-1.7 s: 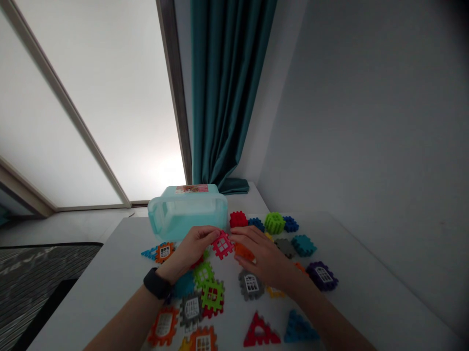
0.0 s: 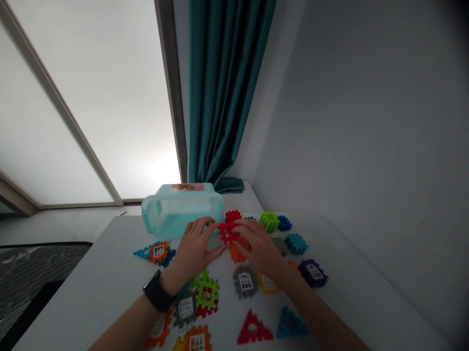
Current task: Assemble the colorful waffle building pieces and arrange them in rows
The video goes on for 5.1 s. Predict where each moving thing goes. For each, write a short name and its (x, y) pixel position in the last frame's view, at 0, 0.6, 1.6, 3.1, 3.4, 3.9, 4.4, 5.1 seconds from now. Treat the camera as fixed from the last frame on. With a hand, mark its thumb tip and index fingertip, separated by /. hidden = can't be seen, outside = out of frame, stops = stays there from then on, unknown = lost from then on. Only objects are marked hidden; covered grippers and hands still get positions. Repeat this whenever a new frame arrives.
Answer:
red square waffle piece: (228, 233) (234, 219) stops
left hand: (223, 244)/(220, 227) (216, 244)/(220, 231) (215, 244)/(220, 232) (213, 245)/(216, 235) (212, 247)/(215, 237) (193, 258)/(199, 247) (174, 259)/(184, 250) (176, 260)/(186, 254)
right hand: (237, 240)/(231, 234) (242, 222)/(240, 218) (240, 222)/(239, 218) (243, 227)/(240, 221) (237, 237)/(232, 233) (213, 259)/(208, 252) (201, 283)/(198, 280) (199, 287)/(196, 288)

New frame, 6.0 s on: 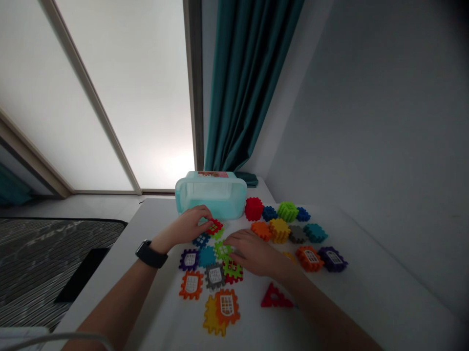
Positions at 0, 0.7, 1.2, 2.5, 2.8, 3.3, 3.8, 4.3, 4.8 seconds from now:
red square waffle piece: (213, 227) (237, 227) (232, 219) (236, 221) (236, 218) (231, 218) (229, 218) (235, 223) (235, 221)
left hand: (212, 223)/(212, 226) (234, 232)/(233, 217) (226, 229)/(226, 212) (227, 229)/(228, 213) (228, 227)/(227, 216) (228, 230)/(228, 212) (222, 227)/(227, 212) (230, 229)/(233, 224) (231, 222)/(224, 230)
right hand: (230, 254)/(224, 251) (245, 220)/(243, 222) (244, 227)/(240, 213) (243, 231)/(241, 213) (241, 229)/(242, 211) (240, 228)/(240, 223) (242, 227)/(236, 220) (244, 227)/(237, 225) (247, 216)/(244, 222)

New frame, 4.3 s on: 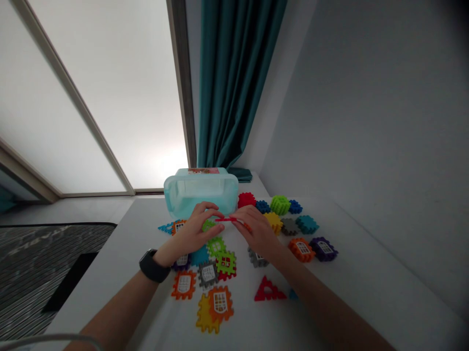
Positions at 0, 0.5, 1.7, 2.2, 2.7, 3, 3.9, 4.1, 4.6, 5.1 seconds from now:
red square waffle piece: (226, 219) (226, 217) (224, 219) (226, 222) (228, 216) (247, 199) stops
left hand: (221, 226)/(224, 220) (221, 218)/(215, 227) (222, 228)/(217, 212) (224, 234)/(218, 215) (224, 229)/(219, 208) (222, 235)/(223, 226) (223, 240)/(225, 233) stops
right hand: (235, 223)/(228, 221) (237, 212)/(235, 218) (229, 232)/(228, 217) (230, 232)/(226, 215) (233, 225)/(231, 217) (253, 206)/(250, 202) (252, 200)/(250, 196) stops

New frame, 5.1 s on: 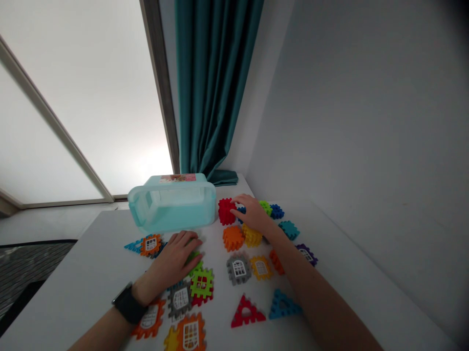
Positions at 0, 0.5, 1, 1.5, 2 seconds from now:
dark blue square waffle piece: (160, 250) (160, 250) (160, 250) (163, 256) (175, 246)
left hand: (198, 255)/(201, 248) (196, 253)/(198, 246) (154, 253)/(167, 240) (159, 267)/(166, 250) (171, 258)/(179, 241)
right hand: (232, 210)/(230, 205) (230, 215)/(226, 212) (200, 254)/(193, 250) (198, 259)/(192, 257) (203, 253)/(190, 245)

